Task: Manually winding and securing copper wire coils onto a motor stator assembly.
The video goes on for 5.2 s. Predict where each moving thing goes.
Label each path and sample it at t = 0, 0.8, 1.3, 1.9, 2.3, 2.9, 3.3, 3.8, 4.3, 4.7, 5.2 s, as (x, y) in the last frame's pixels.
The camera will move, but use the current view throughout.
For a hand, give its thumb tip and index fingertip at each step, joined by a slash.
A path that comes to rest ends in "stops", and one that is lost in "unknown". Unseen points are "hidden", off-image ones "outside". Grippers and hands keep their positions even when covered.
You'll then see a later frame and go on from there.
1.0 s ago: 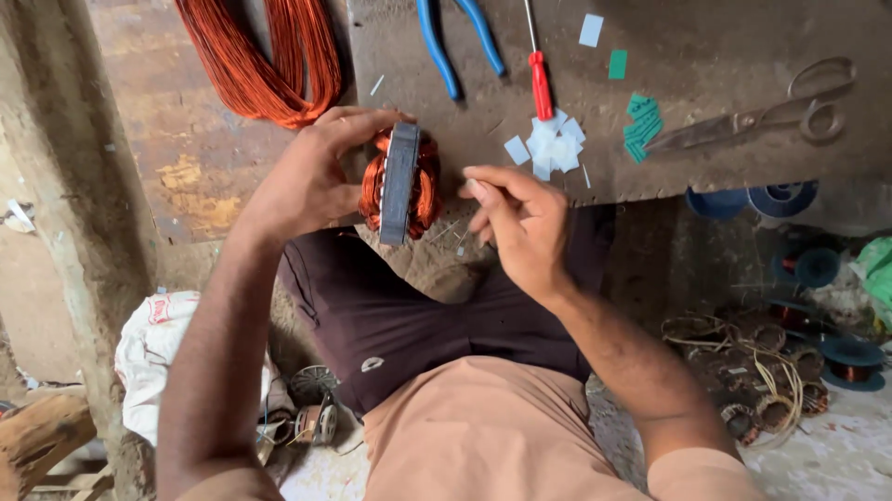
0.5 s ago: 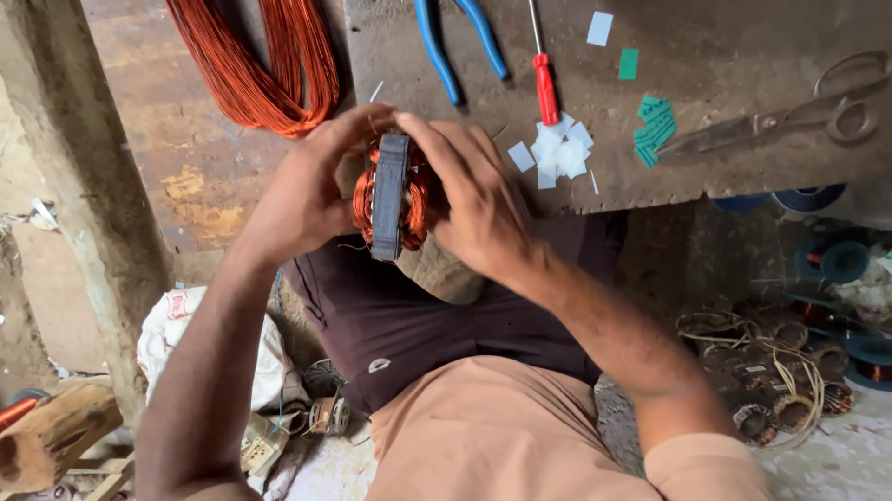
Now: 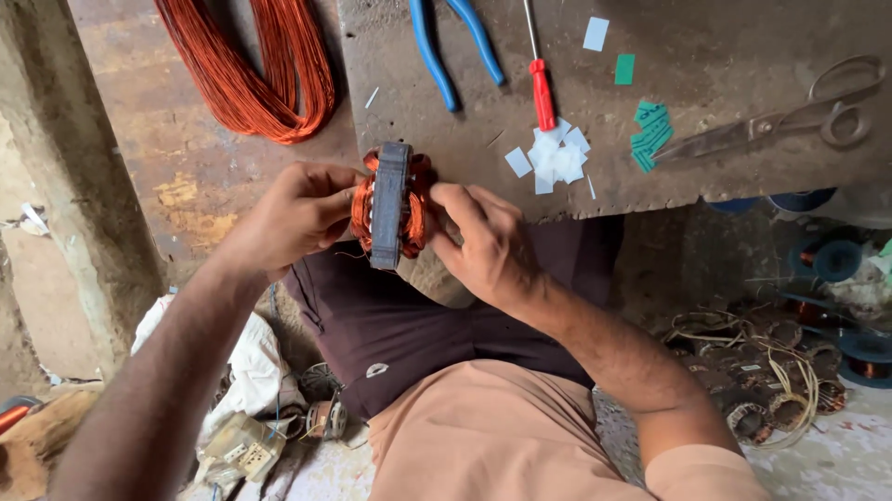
motor stator with copper windings: (390, 205) (383, 210) (383, 210) (382, 212) (385, 215) (373, 221) stops
left hand: (369, 190)/(387, 201) (374, 193)/(384, 209) (380, 196)/(390, 207) (384, 194)/(392, 203) (379, 209)/(383, 214) (367, 217)/(390, 196) (349, 230)/(373, 205) (365, 223)/(378, 203) (358, 212)/(376, 197) (339, 217)/(373, 205) (344, 218)/(360, 198)
right hand: (429, 219)/(437, 194) (426, 231)/(430, 222) (425, 240)/(432, 225) (422, 250)/(432, 228) (458, 242)/(426, 220) (419, 234)/(421, 218) (413, 234)/(416, 220) (407, 235)/(424, 223) (412, 225)/(421, 213) (410, 230)/(421, 216) (409, 231)/(412, 219)

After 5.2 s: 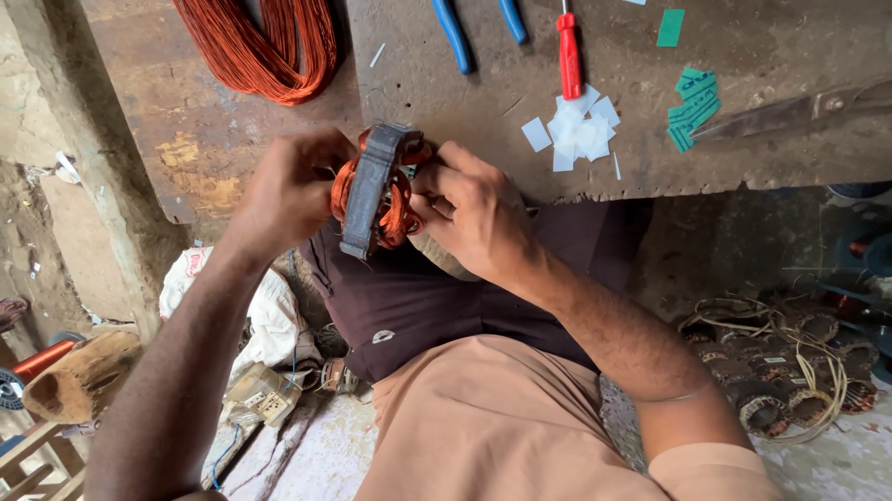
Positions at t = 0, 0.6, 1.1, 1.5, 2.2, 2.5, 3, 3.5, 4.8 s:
motor stator with copper windings: (372, 189) (395, 168) (392, 160) (391, 157) (386, 162) (390, 161) (402, 168) stops
left hand: (347, 186)/(365, 164) (376, 141)/(393, 123) (383, 139)/(398, 116) (385, 142)/(397, 119) (372, 161)/(396, 125) (390, 144)/(398, 130) (370, 120)/(371, 147) (381, 159)/(395, 167) (395, 150)/(407, 149)
right hand: (414, 203)/(418, 191) (430, 213)/(426, 203) (429, 206)/(427, 202) (432, 199)/(437, 198) (432, 207)/(431, 199) (439, 202)/(438, 199) (456, 203)/(456, 189) (438, 216)/(455, 190) (428, 231)/(441, 214)

